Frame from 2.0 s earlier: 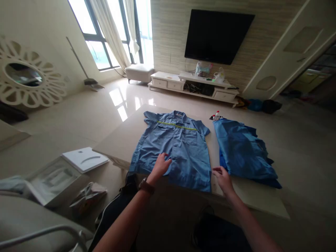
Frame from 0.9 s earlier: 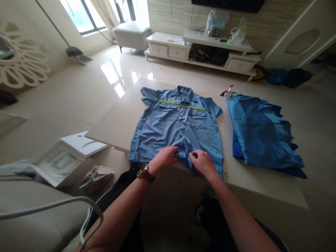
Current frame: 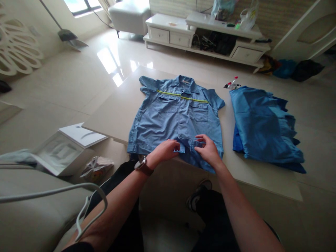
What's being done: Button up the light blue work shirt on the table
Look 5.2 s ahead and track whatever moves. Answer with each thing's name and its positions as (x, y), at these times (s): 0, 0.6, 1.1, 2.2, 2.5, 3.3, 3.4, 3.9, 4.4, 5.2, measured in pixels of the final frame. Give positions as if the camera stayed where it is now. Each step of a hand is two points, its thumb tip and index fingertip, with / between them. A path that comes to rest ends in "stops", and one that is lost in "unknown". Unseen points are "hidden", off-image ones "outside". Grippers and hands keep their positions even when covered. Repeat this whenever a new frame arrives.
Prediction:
left hand: (177, 153)/(179, 153) (180, 153)/(183, 153) (182, 157)/(182, 156) (181, 152)/(182, 153) (181, 149)/(183, 149) (182, 146)/(183, 144) (180, 147)/(183, 142) (177, 147)/(183, 141) (179, 147)/(183, 139) (185, 143)/(184, 144)
right hand: (196, 148)/(194, 138) (195, 141)/(197, 140) (193, 143)/(193, 143) (192, 144)/(191, 144) (191, 144)/(190, 145) (186, 145)/(184, 147) (185, 144)/(184, 148) (185, 147)/(185, 148) (186, 147)/(186, 148) (187, 144)/(188, 146)

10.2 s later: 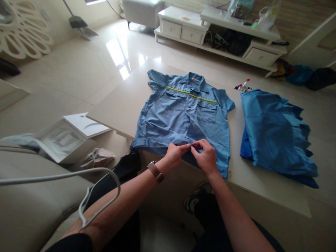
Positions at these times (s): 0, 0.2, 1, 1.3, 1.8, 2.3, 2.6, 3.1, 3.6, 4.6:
left hand: (193, 145)/(188, 146) (193, 145)/(188, 145) (192, 146)/(189, 145) (192, 145)/(187, 145) (192, 145)/(186, 145) (193, 144)/(188, 144) (194, 143)/(189, 155) (199, 148)/(195, 147) (198, 145)/(194, 144) (193, 146)/(192, 143)
right hand: (192, 146)/(191, 147) (193, 146)/(191, 147) (192, 147)/(193, 150) (193, 147)/(192, 150) (193, 145)/(193, 148) (194, 143)/(195, 145) (197, 142)/(198, 144) (197, 142)/(197, 144) (195, 142)/(196, 144) (195, 144)/(195, 146)

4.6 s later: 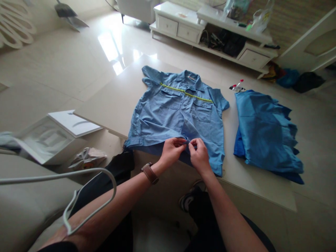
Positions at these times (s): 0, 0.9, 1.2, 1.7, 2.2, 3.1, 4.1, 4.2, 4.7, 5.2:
light blue work shirt with yellow stripe: (182, 114) (182, 114) (182, 115) (183, 119) (184, 119) (185, 120) stops
left hand: (187, 145)/(187, 142) (181, 143)/(181, 149) (180, 153)/(182, 163) (192, 183)/(178, 193) (192, 161)/(185, 173) (184, 146)/(188, 143) (182, 141)/(185, 140) (182, 141)/(186, 140) (183, 143)/(186, 142) (186, 142)/(189, 142)
right hand: (190, 143)/(190, 145) (188, 147)/(188, 150) (185, 149)/(185, 151) (183, 154)/(180, 152) (192, 150)/(189, 144) (194, 154)/(189, 141) (192, 145)/(185, 141) (193, 145)/(188, 140) (195, 144)/(194, 138) (194, 144)/(191, 142)

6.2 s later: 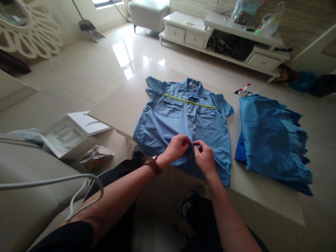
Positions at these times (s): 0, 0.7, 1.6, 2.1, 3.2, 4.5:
left hand: (187, 145)/(191, 145) (195, 146)/(191, 148) (191, 144)/(191, 146) (191, 143)/(189, 142) (195, 143)/(188, 141) (193, 142)/(184, 139)

